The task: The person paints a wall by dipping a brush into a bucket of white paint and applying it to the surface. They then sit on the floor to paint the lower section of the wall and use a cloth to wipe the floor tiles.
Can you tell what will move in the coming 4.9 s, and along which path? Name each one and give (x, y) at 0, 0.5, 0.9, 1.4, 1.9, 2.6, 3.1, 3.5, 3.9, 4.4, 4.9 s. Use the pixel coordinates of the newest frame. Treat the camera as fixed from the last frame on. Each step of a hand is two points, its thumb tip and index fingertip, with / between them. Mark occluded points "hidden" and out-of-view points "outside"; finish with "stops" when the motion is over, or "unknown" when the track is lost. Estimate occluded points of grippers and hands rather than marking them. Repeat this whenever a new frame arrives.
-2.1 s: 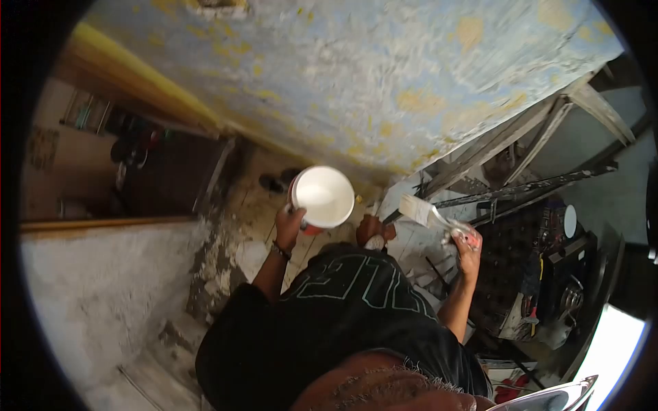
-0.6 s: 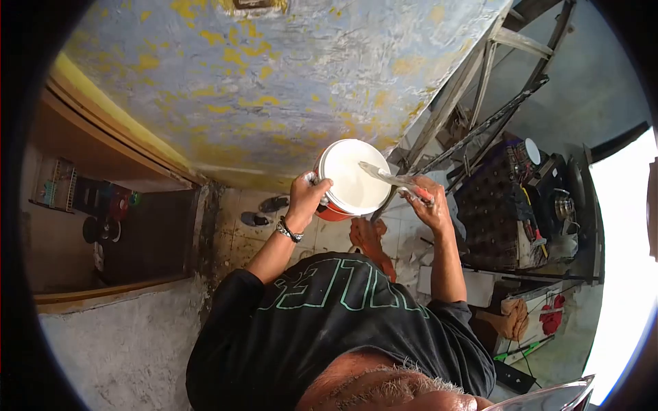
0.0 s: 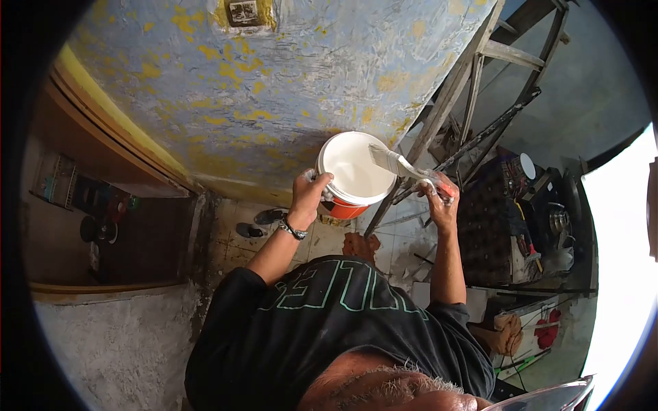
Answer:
orange paint bucket with white rim: (356, 173) (352, 176) (323, 193) (284, 216) (276, 221) (270, 221) (265, 237) (256, 243) (256, 237) (272, 240) (272, 240)
paintbrush with red handle: (409, 172) (436, 118) (470, 72) (421, 100) hidden (519, 16) outside hidden (376, 145) (409, 144) (389, 169)
left hand: (329, 175)/(329, 178) (326, 181)/(325, 184) (301, 205)/(302, 202) (266, 226)/(268, 225) (260, 230)/(263, 228) (255, 232)/(257, 228) (258, 226)/(260, 223) (254, 225)/(256, 222) (246, 247)/(247, 242) (259, 251)/(260, 247) (260, 249)/(260, 245)
right hand: (423, 182)/(423, 175) (455, 141)/(452, 133) (483, 92)/(485, 78) (433, 114)/(429, 101) unknown

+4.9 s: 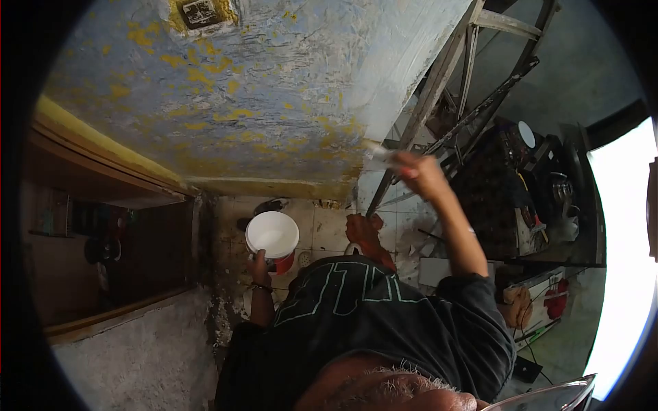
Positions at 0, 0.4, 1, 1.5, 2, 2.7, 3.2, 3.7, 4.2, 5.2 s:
orange paint bucket with white rim: (272, 238) (272, 244) (271, 242) (269, 234) (266, 233) (260, 239) (255, 240) (251, 236) (257, 238) (324, 244)
paintbrush with red handle: (385, 157) (404, 133) (419, 114) (422, 125) (521, 52) (371, 134) (391, 19) outside (350, 168) (373, 260)
left hand: (261, 250)/(261, 244) (263, 256)/(262, 253) (261, 254)/(260, 251) (257, 245)/(257, 242) (254, 243)/(255, 239) (250, 250)/(249, 244) (244, 250)/(244, 246) (239, 247)/(240, 243) (245, 248)/(245, 248) (305, 250)/(304, 251)
right hand: (396, 172)/(393, 159) (411, 149)/(411, 139) (425, 133)/(423, 121) (422, 157)/(424, 147) (516, 82)/(527, 67) (381, 157)/(373, 148) (399, 70)/(383, 55) outside (351, 184)/(350, 176) (369, 259)/(372, 256)

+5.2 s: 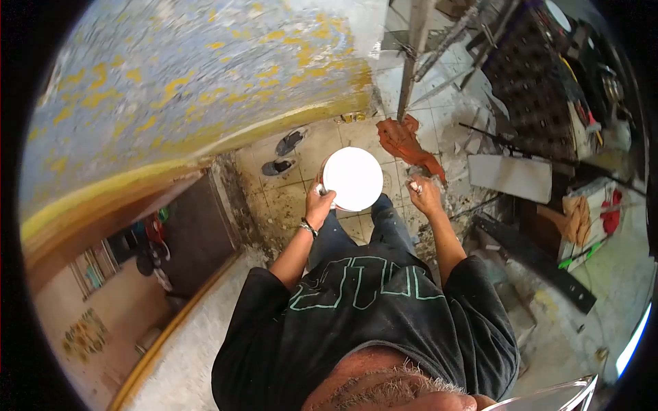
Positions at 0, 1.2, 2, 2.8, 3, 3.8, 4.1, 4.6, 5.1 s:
orange paint bucket with white rim: (352, 179) (346, 154) (341, 141) (343, 141) (344, 142) (338, 159) (338, 157) stops
paintbrush with red handle: (415, 185) (356, 157) (354, 154) (349, 135) (351, 114) (356, 112) (352, 110) (373, 101) (358, 121)
left hand: (331, 193)/(329, 194) (334, 156)/(335, 152) (329, 142)/(331, 141) (331, 140)/(333, 139) (330, 143)/(333, 140) (326, 158)/(329, 155) (324, 155)/(325, 154) (323, 153)/(318, 148) (286, 142)/(281, 134)
right hand: (410, 185)/(413, 180) (357, 157)/(360, 158) (349, 156)/(352, 155) (351, 147)/(357, 144) (355, 127)/(360, 125) (358, 127)/(361, 125) (353, 125)/(357, 120) (376, 116)/(382, 113) (360, 130)/(364, 129)

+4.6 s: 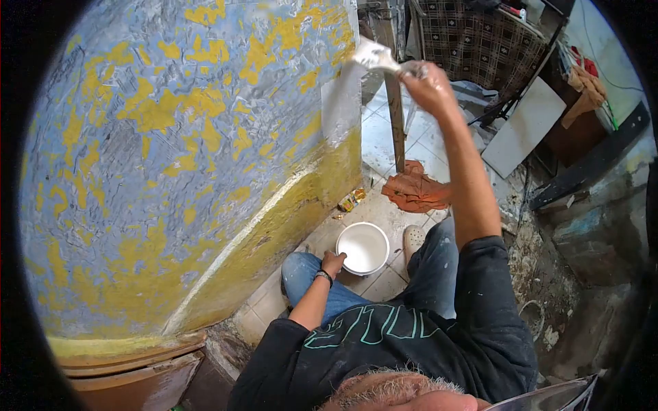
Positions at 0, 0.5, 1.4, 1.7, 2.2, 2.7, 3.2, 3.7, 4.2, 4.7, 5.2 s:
paintbrush with red handle: (382, 61) (369, 161) (370, 105) (380, 81) (368, 82) (371, 146) (369, 247) (374, 247) (376, 252) (385, 246) (383, 247)
dark gray slip-on shoe: (296, 268) (296, 268) (296, 268) (296, 268) (296, 268) (296, 268) (296, 268) (296, 268) (319, 290) hidden hidden
left hand: (346, 255)/(334, 255) (285, 244)/(271, 234) (201, 165)/(172, 162) (200, 156)/(167, 151) (162, 114)/(124, 106) (169, 110)/(129, 104) (146, 129)/(111, 130) (296, 242)/(289, 232) (304, 300)/(306, 297) (344, 220)/(338, 208) (339, 226)/(341, 215)
right hand: (401, 75)/(403, 76) (381, 169)/(383, 168) (383, 125)/(385, 124) (397, 88)/(400, 83) (385, 106)/(386, 101) (381, 156)/(382, 154) (377, 242)/(376, 240) (386, 245)/(386, 242) (393, 253)/(393, 249) (403, 253)/(401, 245) (404, 256)/(402, 247)

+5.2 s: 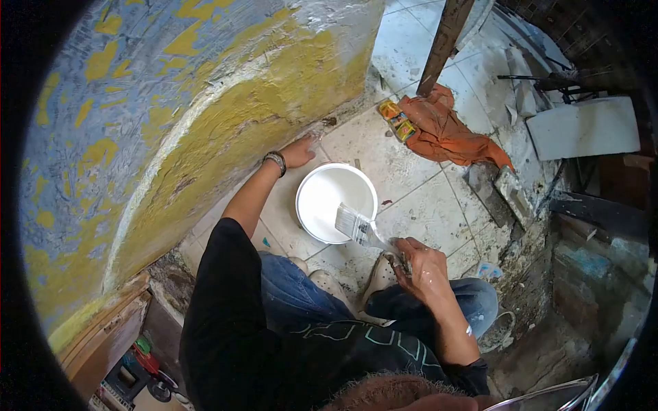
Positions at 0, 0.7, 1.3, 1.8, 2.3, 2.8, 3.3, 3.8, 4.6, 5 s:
paintbrush with red handle: (368, 233) (367, 221) (374, 231) (348, 259) (321, 254) (312, 253) (313, 254) (316, 254) (311, 251) (303, 262)
orange cloth: (447, 132) (447, 132) (447, 132) (447, 132) (446, 131) (430, 167) (350, 155) (409, 160) (425, 154) (392, 139)
left hand: (313, 155)/(319, 138) (295, 182)/(297, 176) (298, 245)/(290, 229) (356, 254)/(349, 242) (325, 262)/(316, 253) (320, 256)/(310, 243) (320, 256)/(296, 237) (323, 258)/(297, 241) (317, 255)/(299, 242) (306, 263)/(290, 256)
right hand: (396, 262)/(397, 245) (392, 240)/(394, 227) (400, 235)/(397, 226) (366, 262)/(353, 230) (449, 143)/(451, 135) (397, 166)/(386, 146) (294, 186)/(274, 180) (374, 126)/(371, 121) (408, 114)/(406, 109) (334, 141)/(332, 136)

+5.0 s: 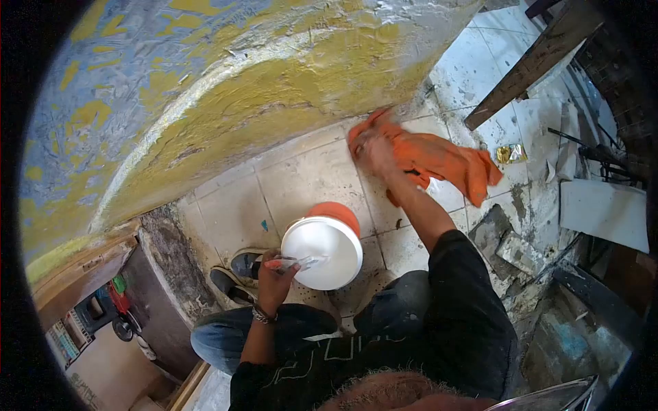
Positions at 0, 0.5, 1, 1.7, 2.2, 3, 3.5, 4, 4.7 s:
paintbrush with red handle: (295, 263) (265, 284) (263, 286) (261, 298) (254, 297) (259, 295) (255, 295) (262, 281) (265, 247)
orange cloth: (424, 157) (377, 158) (365, 159) (238, 206) (210, 199) (375, 162) (359, 168) (424, 143) (444, 225)
left hand: (298, 266)/(283, 253) (269, 285)/(257, 276) (267, 289)/(254, 280) (266, 298)/(255, 291) (255, 300)/(251, 294) (262, 297)/(251, 293) (259, 293)/(255, 291) (266, 282)/(256, 273) (266, 248)/(259, 240)
right hand: (364, 143)/(364, 137) (323, 142)/(332, 139) (366, 138)/(384, 132) (229, 214)/(216, 203) (191, 208)/(183, 203) (375, 141)/(374, 128) (345, 144)/(335, 132) (418, 111)/(420, 89) (413, 241)/(417, 222)

